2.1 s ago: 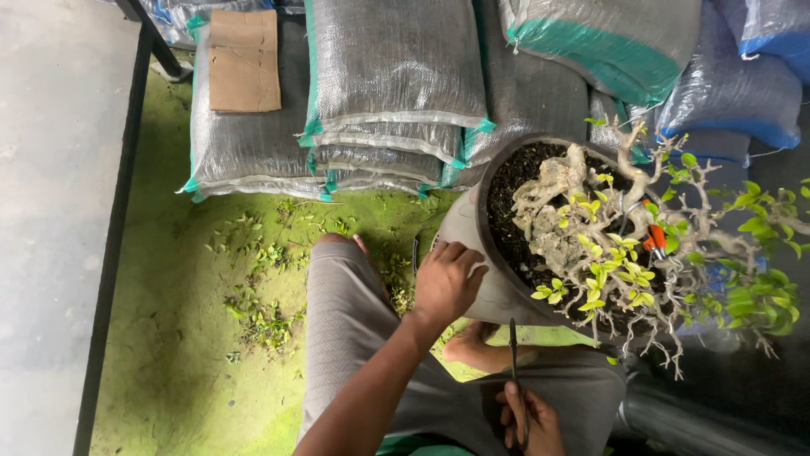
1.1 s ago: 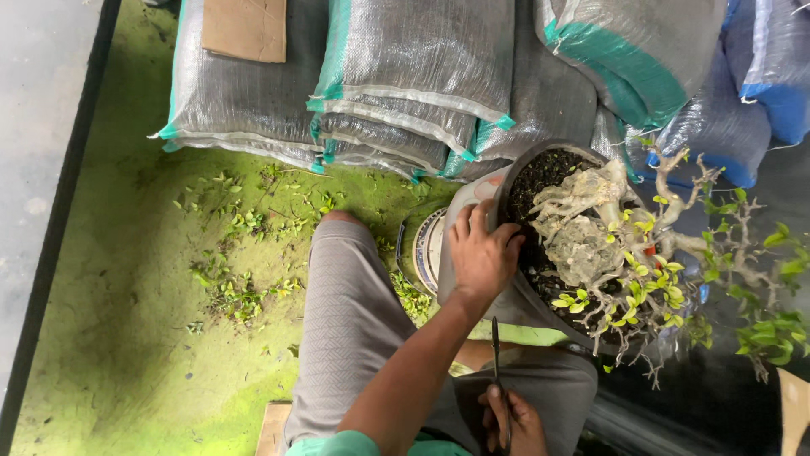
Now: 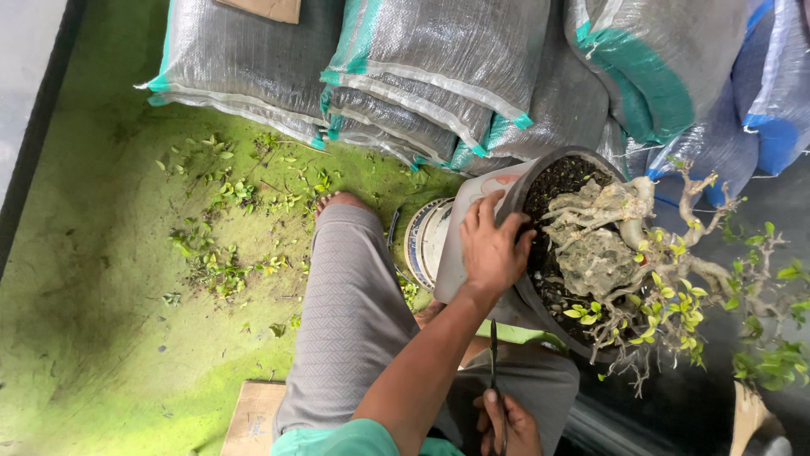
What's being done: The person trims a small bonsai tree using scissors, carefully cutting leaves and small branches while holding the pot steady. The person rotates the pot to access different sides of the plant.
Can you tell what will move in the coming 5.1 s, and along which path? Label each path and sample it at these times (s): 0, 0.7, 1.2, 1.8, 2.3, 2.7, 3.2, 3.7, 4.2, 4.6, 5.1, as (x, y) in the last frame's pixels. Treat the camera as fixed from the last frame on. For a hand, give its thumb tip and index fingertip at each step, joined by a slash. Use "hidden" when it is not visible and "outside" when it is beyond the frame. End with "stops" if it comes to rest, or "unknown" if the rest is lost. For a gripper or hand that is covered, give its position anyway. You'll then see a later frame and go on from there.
black long-handled scissors: (494, 383) (495, 391) (482, 379) (489, 384) (524, 411) (550, 425) (571, 423) (580, 422) stops
left hand: (533, 233)/(524, 221) (542, 234)/(537, 237) (495, 214)/(480, 201) (512, 234)/(496, 237) (514, 315)/(498, 319) (518, 287)/(498, 290) (515, 302)/(493, 306) (521, 324)/(498, 330) stops
right hand: (487, 388)/(473, 404) (489, 391)/(476, 405) (476, 388)/(462, 403) (484, 392)/(469, 407) (517, 424)/(496, 424) (555, 443)/(513, 434) (576, 443)/(534, 430) (584, 437)/(544, 424) (585, 440)/(541, 426) (586, 431)/(548, 420) (577, 436)/(543, 423)

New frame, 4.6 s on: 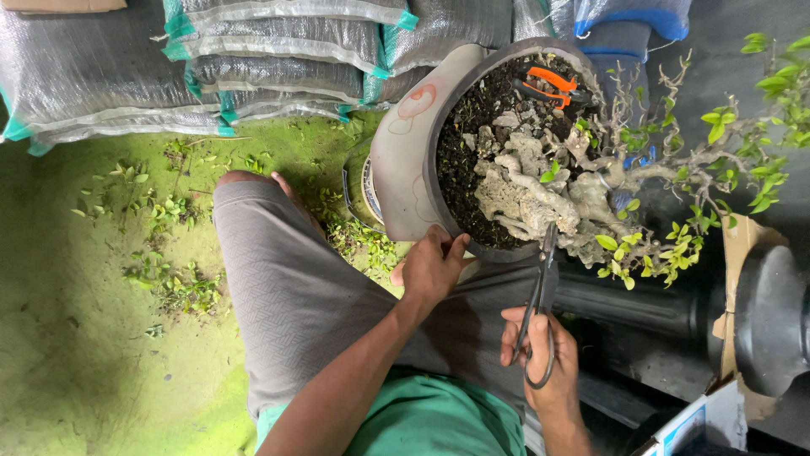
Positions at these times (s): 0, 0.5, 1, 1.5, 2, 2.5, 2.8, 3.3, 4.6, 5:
bonsai tree in a dark oval pot: (521, 148) (518, 150) (516, 150) (517, 150) (517, 150) (518, 149) (519, 150) (518, 149) (531, 147) (552, 149)
black long-handled scissors: (535, 304) (536, 309) (534, 304) (536, 306) (537, 305) (537, 304) (541, 304) (544, 308) (516, 329) (549, 340)
left hand: (465, 236)/(447, 250) (465, 236)/(448, 251) (466, 237)/(447, 250) (466, 237)/(448, 249) (466, 237)/(447, 251) (466, 237)/(448, 249) (466, 236)/(448, 251) (464, 235)/(447, 251) (442, 161)/(418, 158) (439, 174)/(421, 176)
right hand: (538, 314)/(505, 317) (531, 321)/(502, 321) (534, 311)/(499, 315) (533, 315)/(503, 317) (523, 308)/(508, 328) (531, 313)/(503, 312) (534, 312)/(506, 314) (531, 315)/(507, 323) (502, 339)/(494, 356) (543, 331)/(523, 342)

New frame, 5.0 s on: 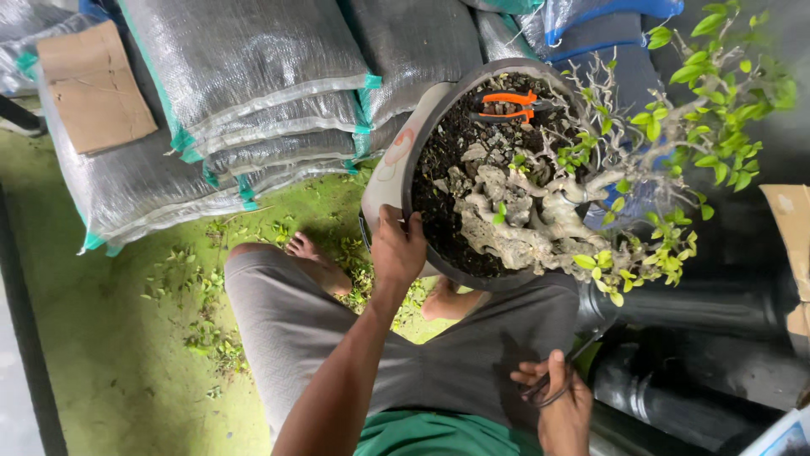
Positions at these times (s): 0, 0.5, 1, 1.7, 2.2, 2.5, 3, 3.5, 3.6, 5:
bonsai tree in a dark oval pot: (504, 175) (522, 173) (518, 172) (520, 172) (522, 165) (512, 158) (519, 158) (535, 152) stops
black long-handled scissors: (566, 364) (577, 302) (581, 296) (641, 249) (636, 248) (639, 223) (628, 252) (629, 242) (623, 247) (532, 259)
left hand: (414, 215)/(399, 220) (450, 255)/(435, 264) (435, 198)/(414, 207) (514, 247)/(501, 259) (491, 220)/(481, 237) (507, 231)/(497, 247) (464, 200)/(460, 221) (482, 218)/(477, 235) (482, 218)/(476, 236) (531, 268)/(525, 285)
right hand: (557, 354)/(539, 369) (544, 292)/(560, 295) (547, 288)/(570, 293) (600, 237)/(612, 247) (590, 237)/(605, 247) (606, 217)/(616, 224) (587, 243)/(597, 252) (613, 233)/(609, 242) (611, 239)/(601, 250) (536, 242)/(539, 231)

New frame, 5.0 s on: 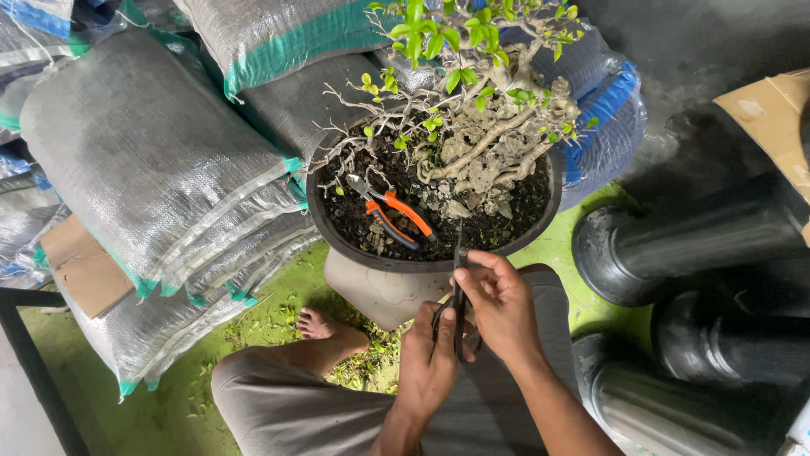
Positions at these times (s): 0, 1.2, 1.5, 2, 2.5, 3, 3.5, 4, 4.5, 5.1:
black long-handled scissors: (458, 294) (425, 254) (441, 268) (460, 279) (442, 260) (473, 277) (453, 286) (458, 286) (550, 262) (545, 228)
left hand: (450, 309)/(459, 323) (418, 283)/(422, 305) (433, 291)/(435, 306) (448, 294)/(459, 304) (421, 283)/(428, 300) (468, 283)/(475, 297) (454, 300)/(467, 274) (481, 320)/(459, 274) (457, 290)/(420, 256) (423, 292)/(383, 248)
right hand: (458, 274)/(463, 258) (438, 308)/(440, 297) (459, 263)/(457, 245) (470, 251)/(462, 243) (465, 278)/(455, 264) (474, 244)/(474, 218) (453, 265)/(460, 240) (457, 274)/(463, 256) (545, 208)/(546, 192) (547, 175)/(542, 164)

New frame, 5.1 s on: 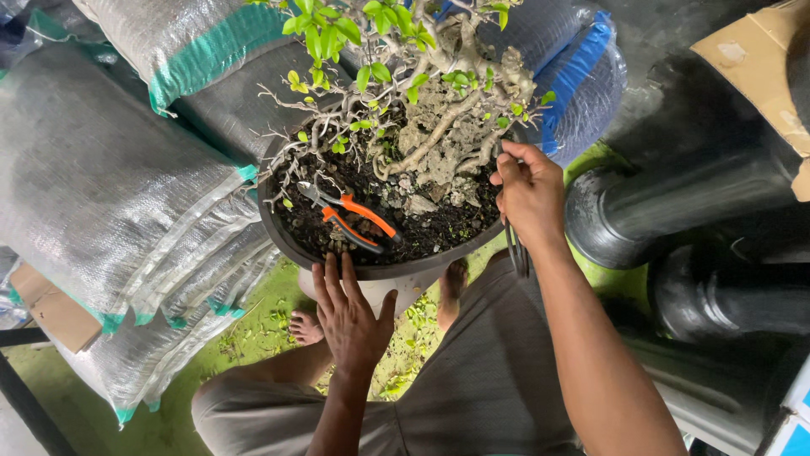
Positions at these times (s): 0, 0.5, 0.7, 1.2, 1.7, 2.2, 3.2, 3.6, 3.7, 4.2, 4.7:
black long-handled scissors: (511, 215) (507, 213) (507, 211) (520, 215) (508, 211) (519, 213) (510, 209) (518, 210) (517, 210) (522, 213) (530, 209)

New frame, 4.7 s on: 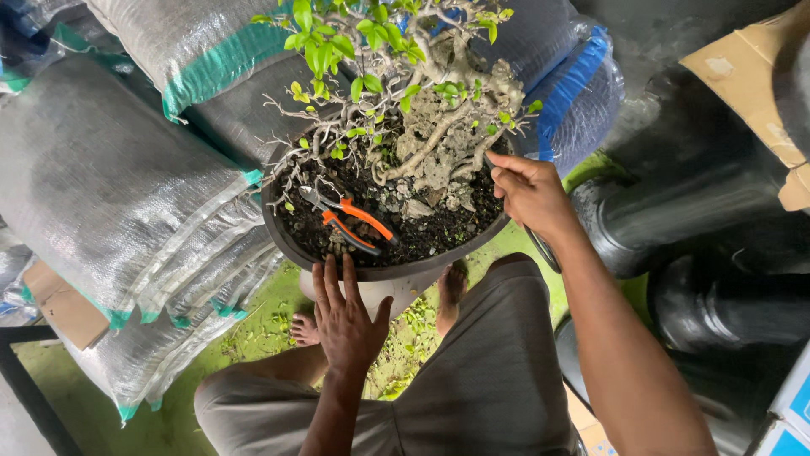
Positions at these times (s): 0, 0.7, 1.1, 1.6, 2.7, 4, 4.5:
black long-handled scissors: (520, 215) (510, 232) (525, 229) (505, 220) (466, 279) (547, 184) (543, 181)
left hand: (391, 303)/(346, 255) (389, 303)/(345, 256) (387, 300)/(343, 256) (387, 302)/(343, 257) (453, 309)/(456, 314) (401, 288)/(365, 254) (402, 294)/(367, 254)
right hand: (499, 175)/(491, 154) (482, 207)/(466, 190) (506, 185)/(500, 161) (492, 165)/(490, 149) (466, 266)/(473, 229) (510, 158)/(501, 156) (505, 155)/(498, 160)

